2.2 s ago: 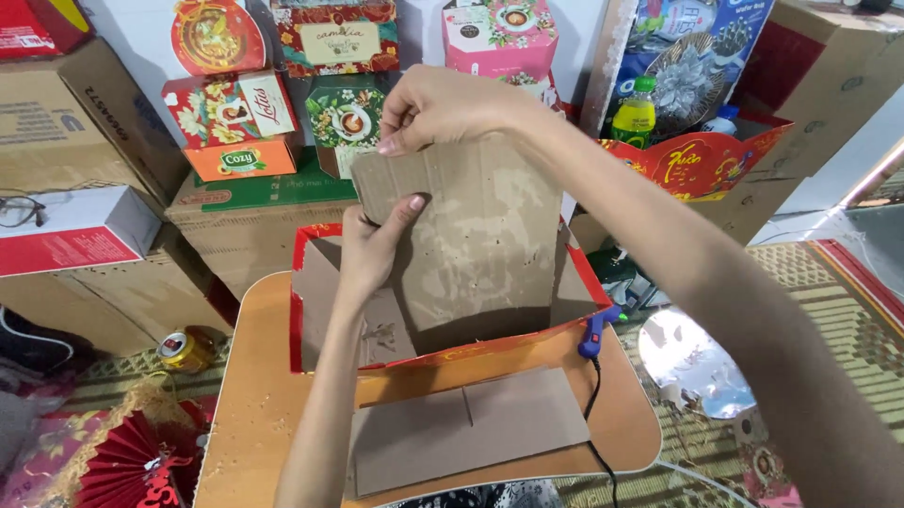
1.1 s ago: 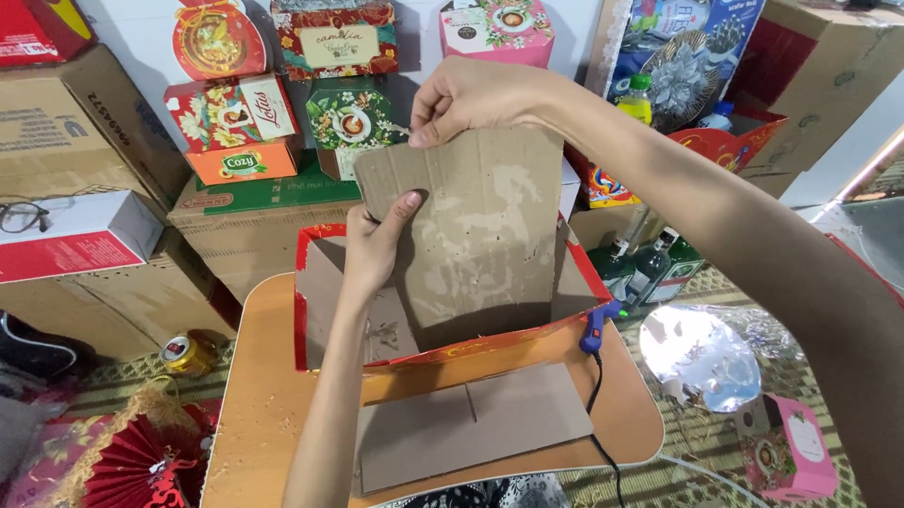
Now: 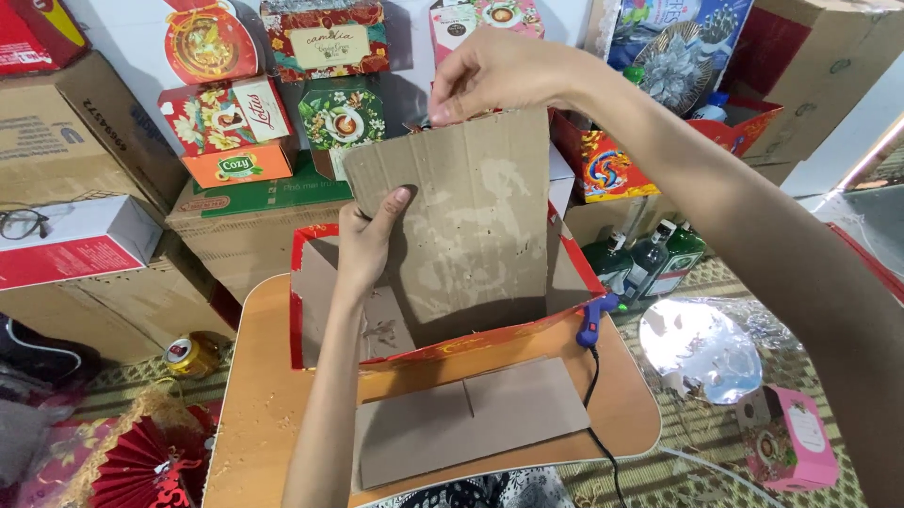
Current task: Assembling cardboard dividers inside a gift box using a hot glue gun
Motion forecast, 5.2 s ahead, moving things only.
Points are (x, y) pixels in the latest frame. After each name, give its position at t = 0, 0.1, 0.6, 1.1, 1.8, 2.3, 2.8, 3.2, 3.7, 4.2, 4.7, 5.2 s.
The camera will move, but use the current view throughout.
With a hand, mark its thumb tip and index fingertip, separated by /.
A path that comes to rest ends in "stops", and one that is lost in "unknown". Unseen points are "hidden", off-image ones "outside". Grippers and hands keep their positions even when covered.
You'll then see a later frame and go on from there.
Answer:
left hand: (401, 195)/(408, 213) (403, 197)/(409, 212) (401, 198)/(406, 215) (401, 199)/(408, 206) (402, 195)/(407, 218) (405, 197)/(410, 208) (407, 197)/(407, 226) (405, 197)/(408, 219) (406, 203)/(406, 222) (412, 198)/(403, 189) (381, 158)/(389, 137) (384, 158)/(381, 165)
right hand: (442, 122)/(438, 119) (443, 139)/(438, 132) (438, 115)/(441, 125) (493, 140)/(481, 115) (486, 110)/(478, 109) (482, 87)/(495, 113) (468, 40)/(466, 53) (464, 91)/(468, 114) (484, 131)/(476, 119) (497, 113)/(491, 122) (489, 151)/(487, 124) (495, 156)/(496, 137)

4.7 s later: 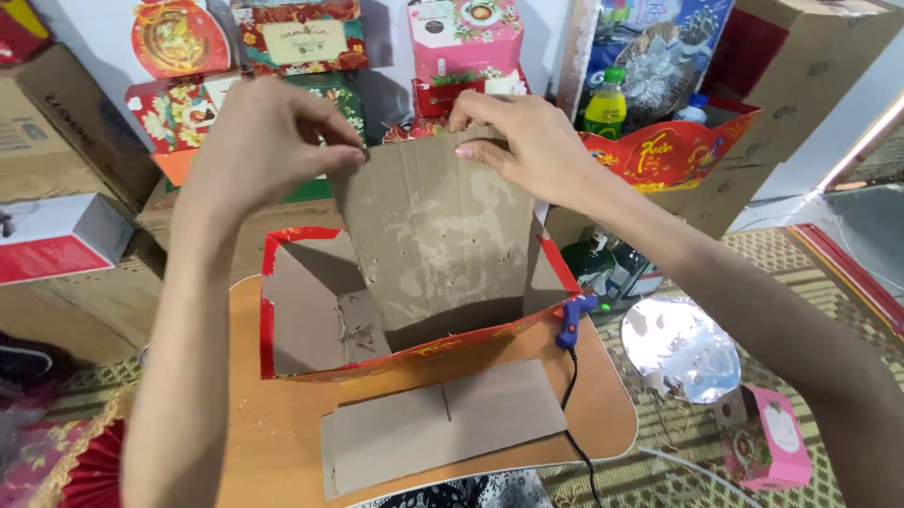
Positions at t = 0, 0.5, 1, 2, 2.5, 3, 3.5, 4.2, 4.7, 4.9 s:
left hand: (350, 160)/(358, 138) (354, 160)/(350, 167) (362, 161)/(366, 179) (365, 174)/(359, 178) (358, 146)/(363, 168) (363, 165)/(369, 162) (354, 163)/(359, 151) (353, 157)/(338, 152) (349, 148)/(346, 166) (291, 118)/(288, 120)

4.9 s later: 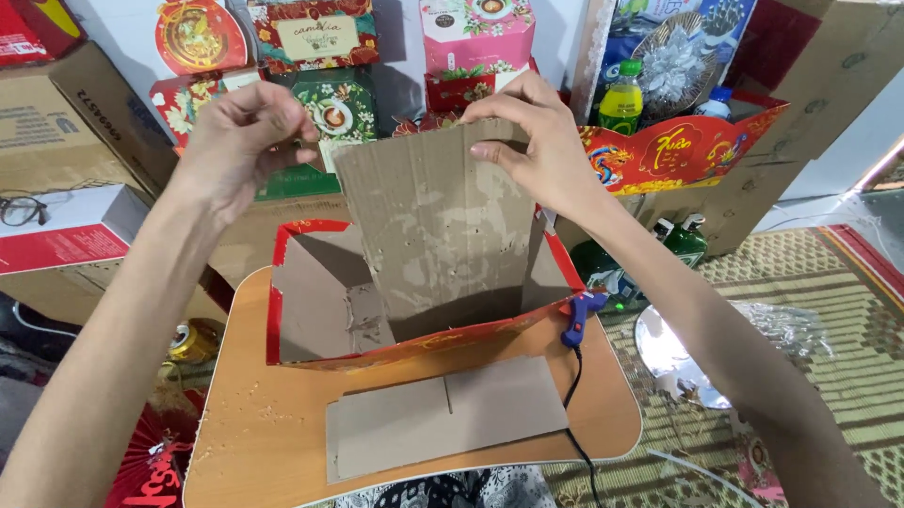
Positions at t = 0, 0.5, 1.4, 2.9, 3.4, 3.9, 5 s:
left hand: (298, 109)/(295, 111) (410, 109)/(410, 94) (490, 135)/(482, 130) (483, 135)/(483, 126) (488, 122)/(474, 144) (482, 129)/(480, 152) (465, 140)/(448, 143)
right hand: (474, 156)/(470, 124) (496, 159)/(517, 118) (499, 149)/(522, 130) (505, 151)/(529, 134) (504, 153)/(531, 135) stops

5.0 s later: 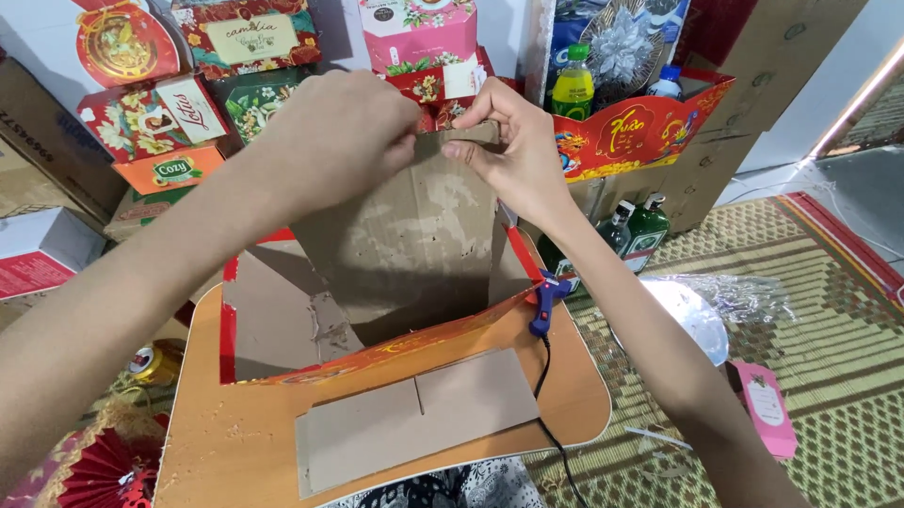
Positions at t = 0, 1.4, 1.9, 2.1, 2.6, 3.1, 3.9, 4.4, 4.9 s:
left hand: (399, 139)/(382, 143) (417, 142)/(401, 131) (397, 110)/(398, 145) (410, 140)/(408, 137) (305, 20)/(327, 53) (387, 133)/(392, 116) (380, 129)/(380, 108) (399, 112)/(381, 89) (407, 131)/(398, 103)
right hand: (443, 153)/(467, 136) (438, 152)/(470, 139) (437, 153)/(461, 136) (435, 152)/(461, 134) (440, 148)/(467, 132) (439, 147)/(467, 131) (454, 124)/(461, 120) (446, 105)/(455, 101) (466, 109)/(461, 94)

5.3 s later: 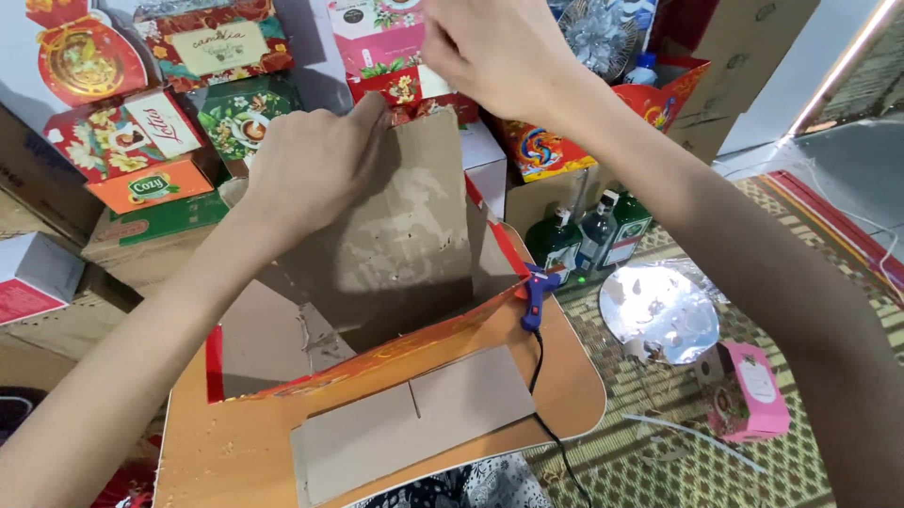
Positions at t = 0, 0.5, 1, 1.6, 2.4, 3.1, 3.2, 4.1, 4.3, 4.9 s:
left hand: (382, 116)/(360, 111) (388, 120)/(364, 128) (393, 119)/(370, 124) (393, 115)/(368, 120) (392, 116)/(368, 122) (394, 117)/(371, 121) (394, 118)/(373, 121) (398, 120)/(374, 120) (398, 121)/(378, 113) (398, 124)/(376, 127)
right hand: (433, 27)/(448, 42) (463, 121)/(453, 123) (464, 107)/(466, 102) (471, 108)/(456, 104) (471, 99)/(449, 105) (511, 73)/(502, 99) (495, 92)/(495, 119) (447, 101)/(452, 95) (441, 103)/(437, 89) (423, 100)/(446, 117)

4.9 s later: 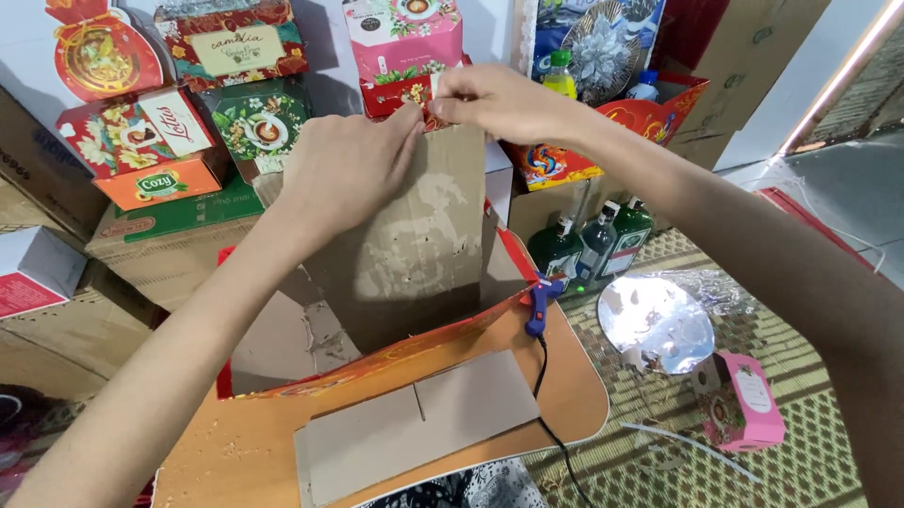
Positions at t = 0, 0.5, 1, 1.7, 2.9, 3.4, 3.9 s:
left hand: (413, 128)/(391, 131) (406, 114)/(395, 118) (299, 156)/(300, 154) (290, 167)/(277, 159) (280, 150)/(273, 153) (264, 138)/(281, 163) (285, 154)/(292, 153)
right hand: (437, 105)/(458, 123) (450, 132)/(450, 126) (444, 111)/(444, 113) (368, 143)/(361, 140) (345, 98)/(349, 117) (342, 104)/(385, 138) (361, 96)/(406, 141)

